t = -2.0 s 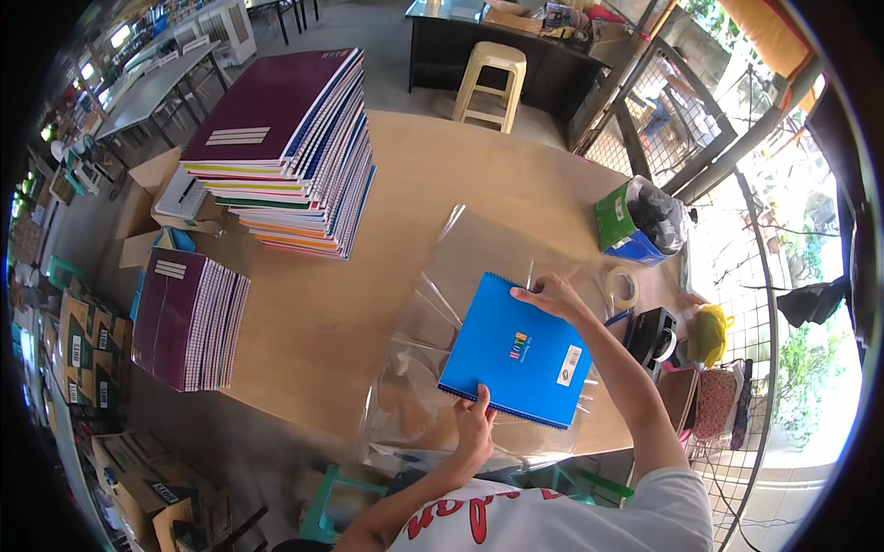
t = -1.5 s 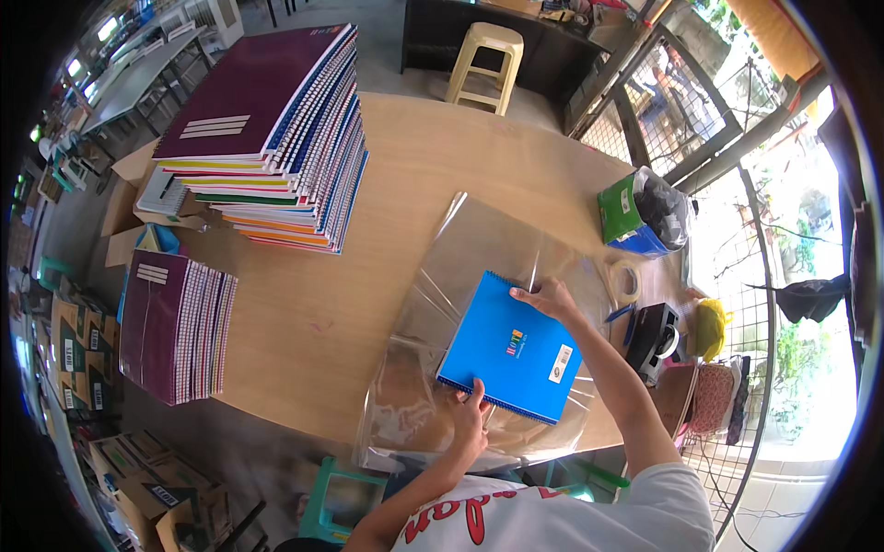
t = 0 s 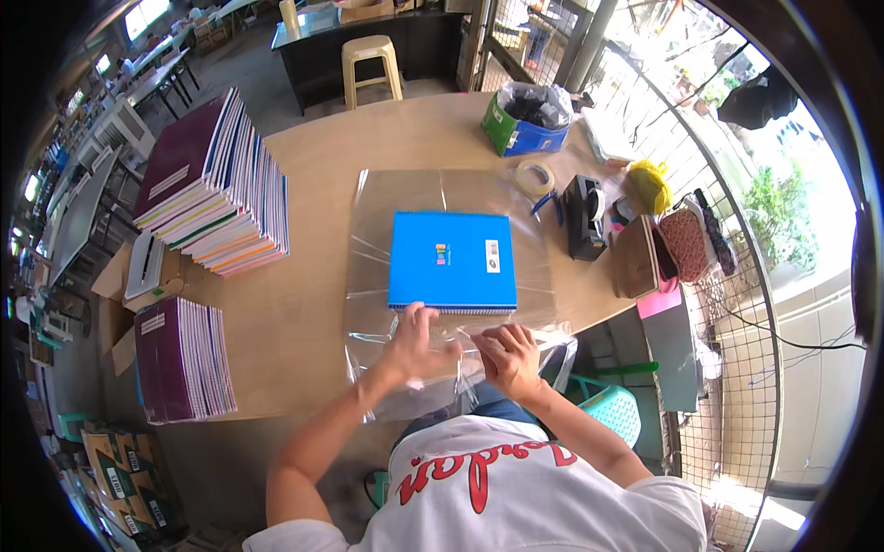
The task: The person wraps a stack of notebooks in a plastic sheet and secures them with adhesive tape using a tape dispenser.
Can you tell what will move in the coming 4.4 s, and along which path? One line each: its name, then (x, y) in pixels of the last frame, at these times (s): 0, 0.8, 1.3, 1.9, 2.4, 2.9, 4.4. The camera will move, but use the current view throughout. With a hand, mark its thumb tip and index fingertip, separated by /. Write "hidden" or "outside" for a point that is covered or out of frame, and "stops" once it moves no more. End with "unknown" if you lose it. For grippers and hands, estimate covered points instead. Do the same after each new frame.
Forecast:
clear plastic wrapping sheet: (453, 287) (454, 253) (443, 258) (432, 271) (429, 275) (430, 265) (436, 277)
left hand: (445, 338)/(431, 320) (409, 257)/(409, 244) (481, 303)/(475, 266) (480, 315)/(473, 271) (480, 303)/(474, 274) (473, 297)/(472, 272) (420, 243)/(433, 245)
right hand: (483, 352)/(472, 339) (549, 245)/(548, 244) (567, 233)/(564, 222) (432, 224)/(437, 233) (446, 192)/(448, 190) (455, 179)/(452, 176) (577, 219)/(578, 215)

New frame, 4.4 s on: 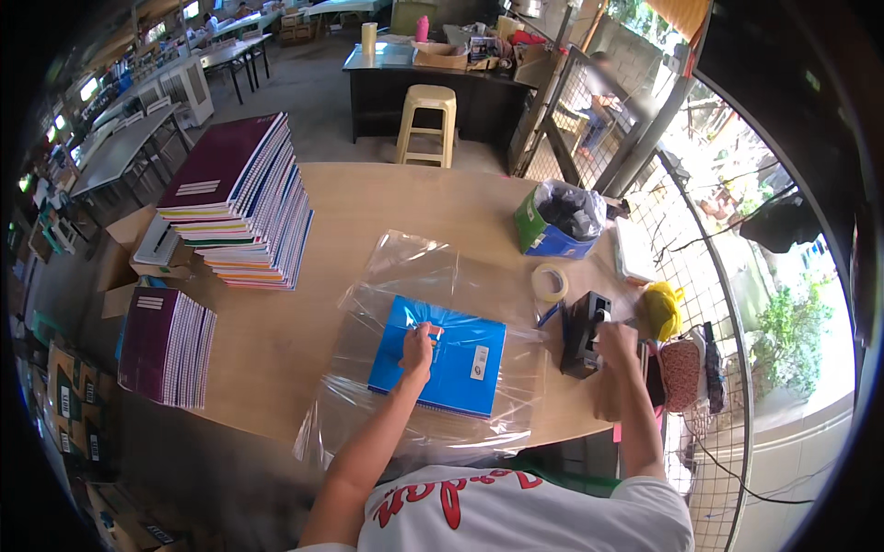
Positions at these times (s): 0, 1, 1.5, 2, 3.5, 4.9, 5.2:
clear plastic wrapping sheet: (430, 356) (433, 362) (434, 360) (434, 361) (439, 362) (435, 361) (448, 363)
left hand: (424, 323)/(435, 327) (452, 372)/(418, 341) (445, 427)/(451, 380) (450, 416)/(447, 362) (442, 409)/(448, 370) (405, 390)/(403, 382) (438, 407)/(402, 375)
right hand: (580, 340)/(582, 337) (443, 363)/(438, 357) (447, 357)/(441, 351) (439, 366)/(439, 361) (451, 361)/(473, 311) (416, 324)/(437, 297) (480, 363)/(508, 305)

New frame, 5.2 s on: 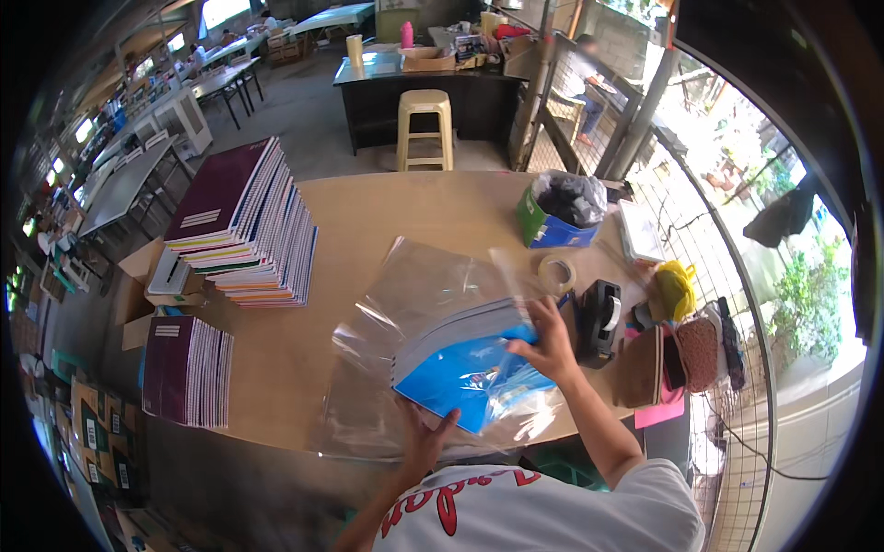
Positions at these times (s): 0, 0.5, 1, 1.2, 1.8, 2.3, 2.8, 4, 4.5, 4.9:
stack of blue spiral notebooks: (463, 366) (480, 372) (490, 371) (490, 375) (488, 377) (487, 368) (493, 366) (488, 376) (488, 375) (481, 371)
clear plastic wrapping sheet: (459, 362) (481, 374) (494, 373) (491, 377) (490, 378) (488, 369) (498, 361) (489, 375) (490, 374) (482, 370)
left hand: (452, 406)/(416, 378) (469, 397)/(402, 366) (471, 414)/(452, 382) (471, 420)/(463, 379) (460, 439)/(479, 376) (487, 415)/(511, 371) (485, 417)/(493, 370) (466, 373)/(457, 326) (480, 382)/(455, 311) (464, 394)/(453, 370)
right hand: (490, 360)/(514, 300) (508, 444)/(559, 374) (587, 273)/(610, 250) (539, 347)/(548, 302) (538, 354)/(535, 344) (497, 327)/(484, 292) (614, 337)/(621, 347) (542, 377)/(545, 322) (533, 408)/(526, 368) (535, 370)/(542, 359)

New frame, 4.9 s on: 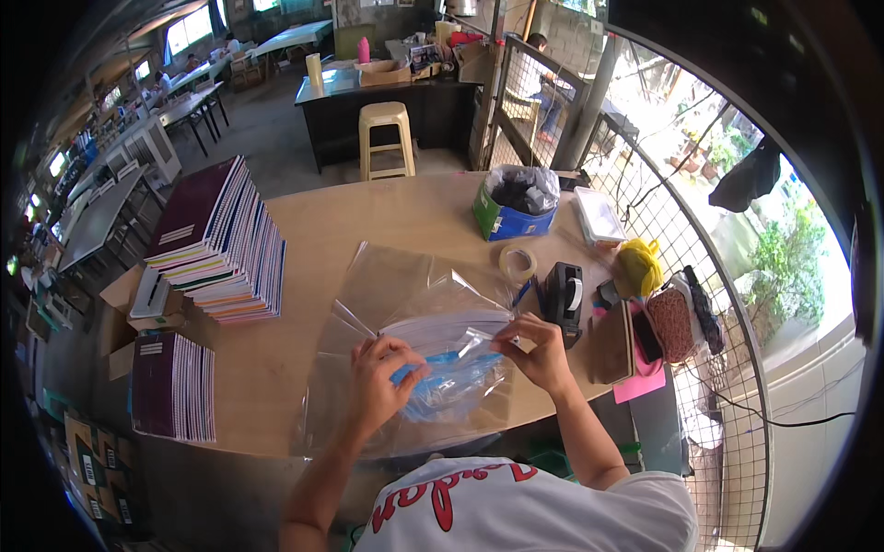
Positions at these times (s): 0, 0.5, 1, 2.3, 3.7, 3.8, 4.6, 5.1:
stack of blue spiral notebooks: (442, 352) (445, 355) (444, 350) (439, 360) (460, 352) (451, 348) stops
clear plastic wrapping sheet: (442, 349) (446, 349) (445, 343) (439, 357) (463, 353) (453, 349) stops
left hand: (428, 374)/(415, 351) (426, 351)/(415, 345) (424, 340)/(408, 335) (414, 347)/(415, 346) (450, 361)/(450, 353) (447, 361)/(448, 352) (446, 356)/(450, 349) (458, 385)/(454, 347)
right hand: (493, 345)/(499, 333) (483, 338)/(488, 328) (476, 323)/(483, 312) (480, 355)/(461, 325) (579, 317)/(580, 325) (574, 313)/(572, 326) (470, 371)/(468, 383) (456, 360)/(475, 377)

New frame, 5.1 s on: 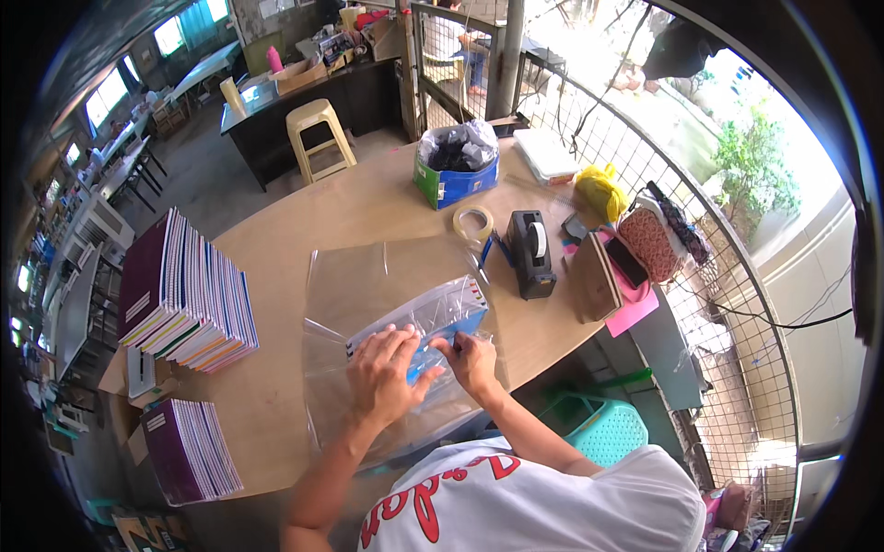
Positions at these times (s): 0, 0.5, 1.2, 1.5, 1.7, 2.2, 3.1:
stack of blue spiral notebooks: (418, 331) (442, 317) (388, 334) (386, 342) (411, 336) (396, 346) (399, 360)
clear plastic wrapping sheet: (418, 331) (442, 317) (386, 337) (388, 339) (414, 328) (393, 339) (397, 354)
left hand: (436, 369)/(419, 333) (415, 346)/(324, 277) (336, 368)/(312, 301) (318, 373)/(266, 294) (393, 382)/(351, 318) (407, 364)/(322, 356) (402, 415)/(377, 358)
right hand: (431, 342)/(456, 353) (462, 354)/(426, 341) (483, 319)/(470, 274) (498, 319)/(498, 257) (455, 343)/(450, 290) (460, 362)/(460, 352) (469, 288)/(444, 275)

